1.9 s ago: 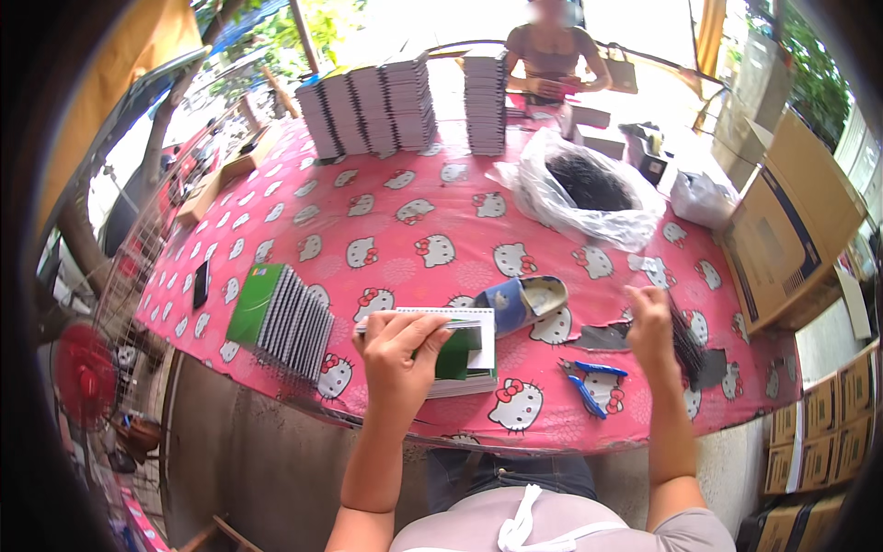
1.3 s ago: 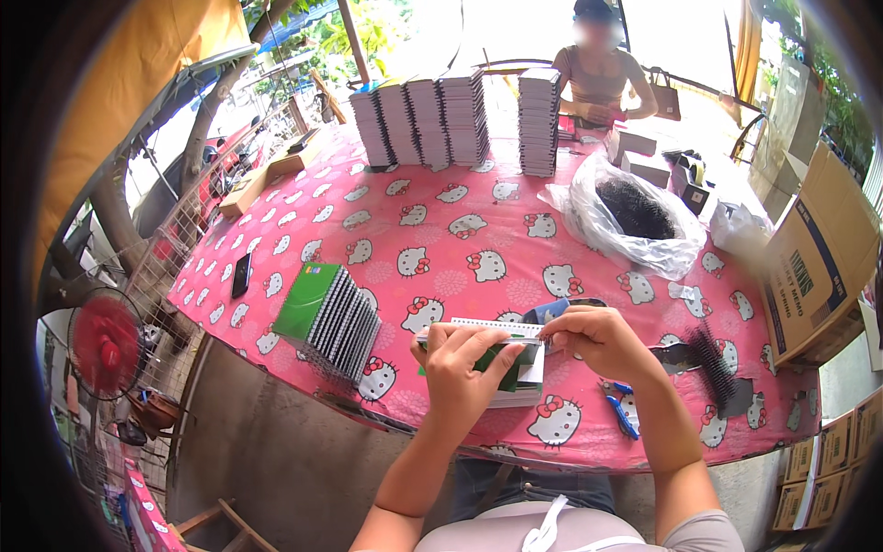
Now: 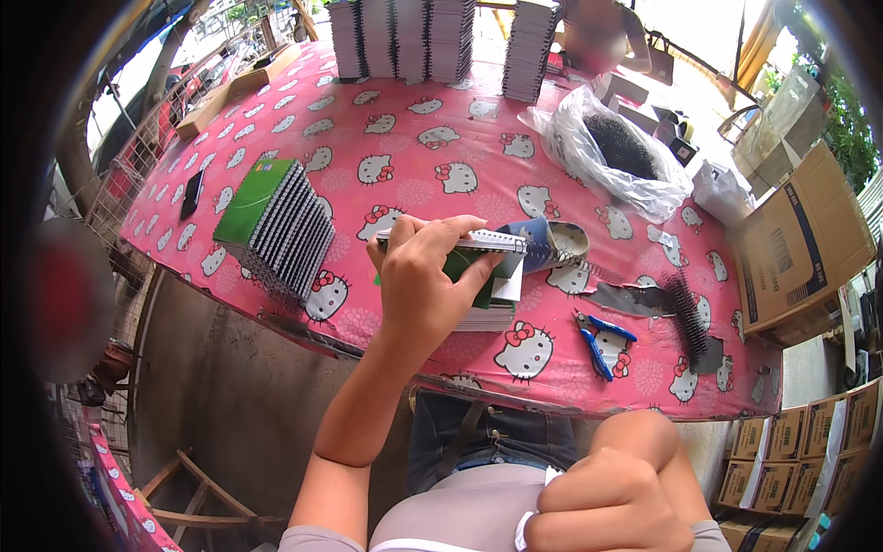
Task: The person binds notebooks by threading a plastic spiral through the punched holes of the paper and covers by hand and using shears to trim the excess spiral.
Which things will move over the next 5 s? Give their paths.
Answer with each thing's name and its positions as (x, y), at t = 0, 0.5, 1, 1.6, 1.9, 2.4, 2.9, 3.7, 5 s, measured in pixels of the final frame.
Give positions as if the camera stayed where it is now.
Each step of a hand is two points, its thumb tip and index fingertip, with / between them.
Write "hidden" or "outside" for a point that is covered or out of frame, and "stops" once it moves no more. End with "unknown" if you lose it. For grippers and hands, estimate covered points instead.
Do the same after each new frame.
blue slipper: (542, 244) (542, 244) (542, 244) (539, 235) (543, 206) (552, 189) (533, 235) stops
blue-handled cutters: (602, 341) (602, 341) (602, 341) (602, 341) (602, 341) (602, 341) (602, 341) (520, 340) (649, 323)
green notebook: (466, 262) (469, 259) (461, 258) (485, 264) (477, 268) (469, 272) (468, 269) (470, 270) (254, 198)
green notebook: hidden hidden hidden hidden hidden hidden hidden (408, 254) (491, 246)
black plastic spiral: (521, 246) (543, 256) (529, 256) (588, 264) (530, 262) (490, 254) (479, 241) (499, 281) (273, 199)
left hand: (490, 262)/(481, 231) (495, 265)/(482, 232) (490, 272)/(480, 247) (490, 263)/(477, 240) (486, 269)/(465, 242) (422, 256)/(410, 226) (432, 254)/(417, 229) (482, 323)/(477, 308) (367, 250)/(310, 194)
right hand: outside (535, 288)/(545, 234) (503, 263)/(518, 243) (561, 266)/(566, 235) (555, 225)/(551, 197) (516, 219)/(502, 180) (560, 264)/(572, 235) (518, 369)/(528, 323) (525, 258)/(546, 230)

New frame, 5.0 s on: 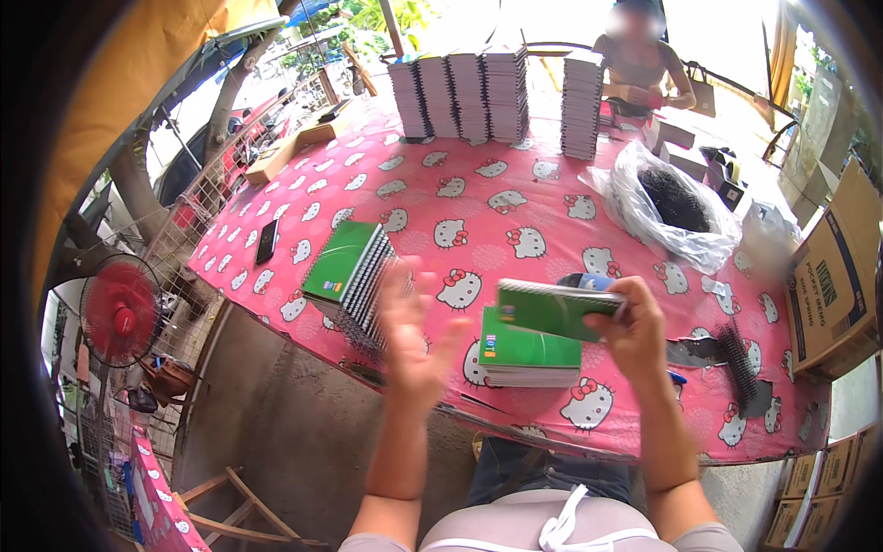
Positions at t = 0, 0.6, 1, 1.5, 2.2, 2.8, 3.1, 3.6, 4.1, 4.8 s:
blue slipper: (590, 283) (590, 283) (590, 283) (590, 283) (590, 283) (590, 283) (590, 283) (676, 271) (588, 272) (573, 268)
green notebook: (556, 309) (539, 333) (534, 332) (529, 342) (543, 336) (554, 335) (556, 344) (567, 332) (547, 340) (541, 344)
black plastic spiral: hidden hidden (729, 335) (613, 342) (595, 339) (605, 339) (607, 341) (594, 317) (558, 324) (557, 326)
left hand: (449, 320)/(398, 271) (541, 340)/(545, 313) (557, 340)/(555, 327) (562, 351)/(557, 334) (567, 348)/(562, 331) (575, 344)/(565, 327) (566, 347)/(562, 329) (574, 329)/(563, 306) (532, 327)/(521, 302) (507, 330)/(504, 308)
right hand: (586, 320)/(604, 294) (554, 351)/(570, 322) (709, 353)/(718, 345) (602, 343)/(603, 325) (590, 344)/(594, 327) (589, 339)/(587, 326) (643, 298)/(638, 285) (632, 267)/(633, 248) (603, 284)/(599, 257) (592, 294)/(587, 275)

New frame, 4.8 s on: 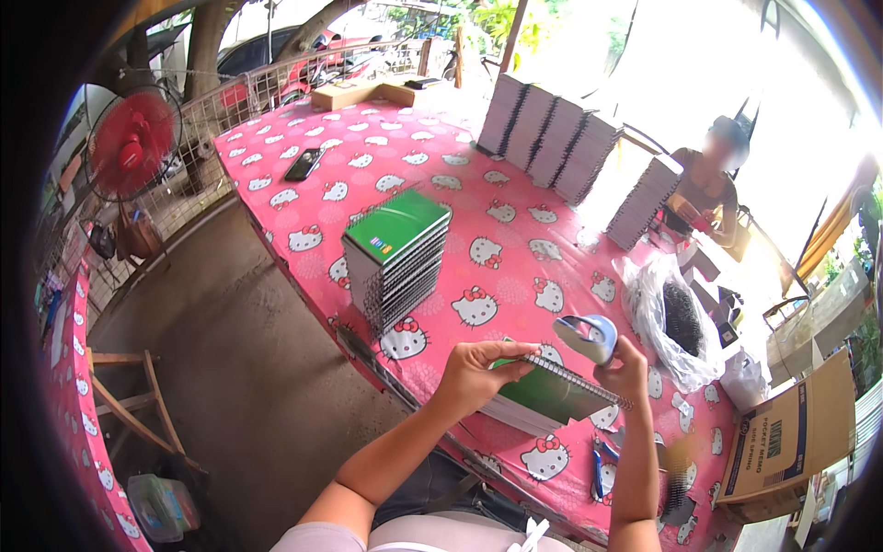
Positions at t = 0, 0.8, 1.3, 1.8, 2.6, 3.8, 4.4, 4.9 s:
blue slipper: (586, 337) (566, 355) stops
green notebook: (555, 389) (537, 424) (446, 457) (381, 432) (403, 227) (397, 223) stops
green notebook: (536, 378) (536, 378) (536, 378) (536, 378) (536, 378) (536, 378) (551, 377) (562, 374)
black plastic spiral: (577, 379) hidden hidden hidden (422, 250) (418, 237) stops
left hand: (528, 364)/(536, 343) (531, 428)/(553, 410) (453, 447)/(447, 431) (431, 426)/(417, 417) (347, 207)/(356, 209) (492, 434)/(508, 409) (528, 381)/(534, 328) (576, 384)/(580, 372)
right hand: (595, 365)/(599, 348) (531, 446)/(536, 423) (469, 435)/(471, 429) (442, 429)/(445, 417) (436, 198)/(444, 187) (589, 393)/(599, 376) (565, 396)/(588, 389) (639, 424)/(656, 414)

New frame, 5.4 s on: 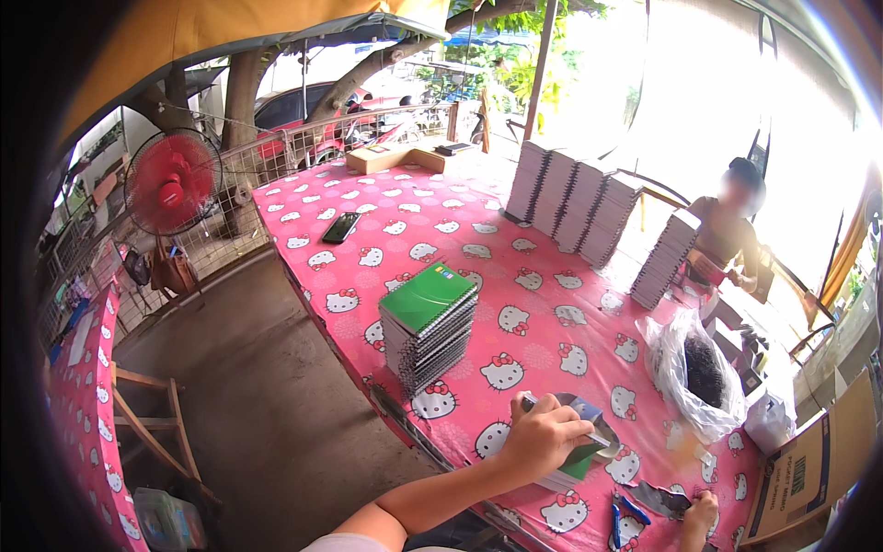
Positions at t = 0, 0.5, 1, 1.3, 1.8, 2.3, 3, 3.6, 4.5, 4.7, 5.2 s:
blue slipper: (590, 420) (590, 420) (590, 420) (590, 420) (590, 420) (590, 420) (590, 420) (590, 420) (650, 401) (636, 397) (618, 406)
green notebook: (568, 431) (566, 424) (543, 408) (544, 408) (545, 407) (558, 419) (563, 424) (580, 435) (572, 445) stops
black plastic spiral: hidden hidden hidden hidden hidden (620, 439) (605, 441) (608, 441) (606, 440) (608, 439) (589, 432)
left hand: (586, 442)/(588, 431) (594, 441)/(587, 430) (595, 446)/(590, 435) (594, 445)/(589, 433) (596, 444)/(591, 432) (596, 441)/(596, 428) (589, 443)/(594, 431) (586, 444)/(587, 424) (581, 427)/(578, 407) (568, 425)/(563, 396) (550, 420)/(556, 392)
right hand: (699, 502)/(702, 496) (644, 447)/(651, 447) (627, 435)/(623, 426) (623, 434)/(626, 420) (621, 439)/(618, 425) (613, 441)/(617, 426) (597, 441)/(608, 436) (603, 440)/(605, 426) (633, 425)/(636, 404) (619, 418)/(623, 397) (609, 418)/(611, 400)

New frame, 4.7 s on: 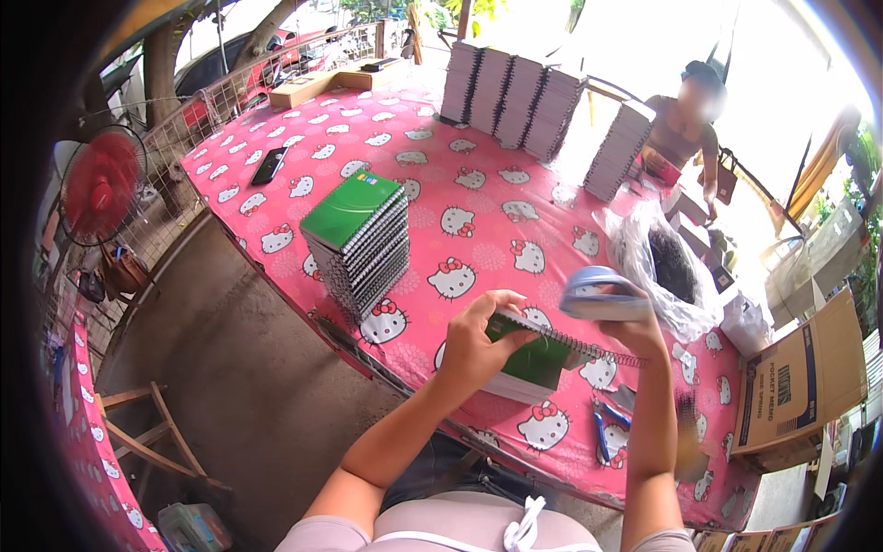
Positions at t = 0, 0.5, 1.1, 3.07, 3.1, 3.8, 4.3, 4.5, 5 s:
blue slipper: (604, 295) (586, 307) (559, 319) stops
green notebook: (531, 349) (535, 352) (557, 350) (370, 409) (382, 414) (340, 215) (354, 207) stops
green notebook: hidden hidden (449, 400) (449, 400) (449, 400) (449, 400) (449, 400) (449, 400) (511, 351)
black plastic spiral: (579, 345) (557, 338) (591, 349) hidden hidden (365, 228) (377, 219) stops
left hand: (531, 331)/(520, 300) (510, 328)/(513, 296) (536, 346)/(542, 322) (421, 401)/(402, 388) (422, 395)/(404, 382) (323, 209)/(327, 199) (325, 199)/(323, 191) (295, 226)/(290, 207) (490, 323)/(494, 300)
right hand: (588, 320)/(590, 296) (577, 320)/(577, 300) (574, 340)/(589, 310) (425, 401)/(432, 384) (422, 404)/(429, 380) (356, 198)/(369, 193) (424, 116)/(436, 100) (542, 22)/outside (563, 340)/(560, 332)

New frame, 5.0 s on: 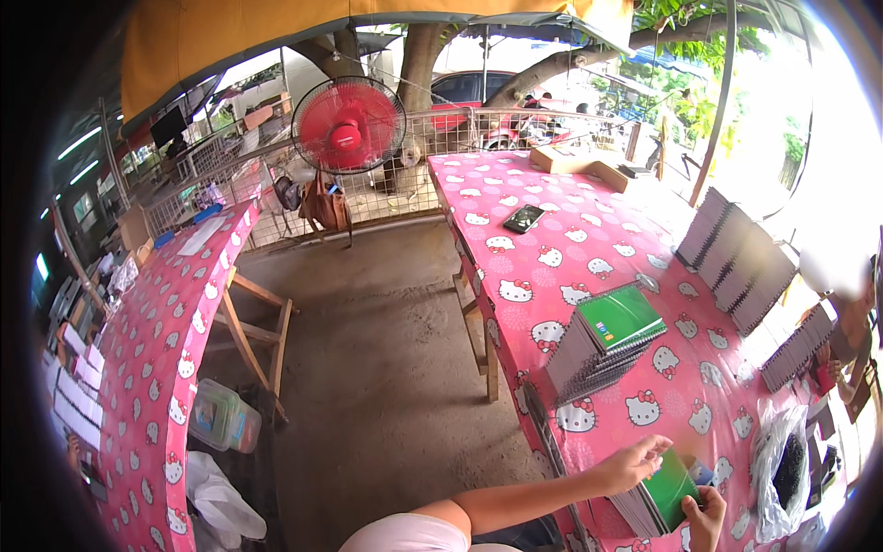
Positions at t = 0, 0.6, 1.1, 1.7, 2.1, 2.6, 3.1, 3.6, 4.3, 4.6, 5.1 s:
blue slipper: (700, 473) (700, 473) (700, 473) (700, 473) (700, 473) (700, 473) (700, 473) (700, 473) (700, 473) (737, 479) (754, 491)
green notebook: (669, 486) (695, 486) (718, 502) (707, 500) (709, 500) (694, 493) (687, 485) (703, 495) (695, 498) (699, 493) (711, 496)
black plastic spiral: hidden hidden hidden (703, 545) (712, 533) (716, 519) (715, 508) (712, 522) (706, 539) (714, 530) (704, 501)
left hand: (658, 457)/(668, 441) (655, 480)/(696, 456) (689, 495)/(695, 489) (692, 510)/(692, 496) (696, 514)/(698, 500) (704, 517)/(712, 500) (695, 507)/(704, 493) (693, 518)/(702, 506) (679, 515)/(692, 496) (688, 512)/(696, 492) (690, 490)/(703, 466)
right hand: (687, 495)/(688, 489) (687, 496)/(706, 495) (695, 538)/(719, 530) (692, 541)/(706, 531) (702, 529)/(713, 518) (719, 522)/(720, 523) (710, 513)/(716, 504) (731, 514)/(734, 517) (696, 524)/(728, 492) (720, 498)/(731, 490) (721, 504)/(737, 485)

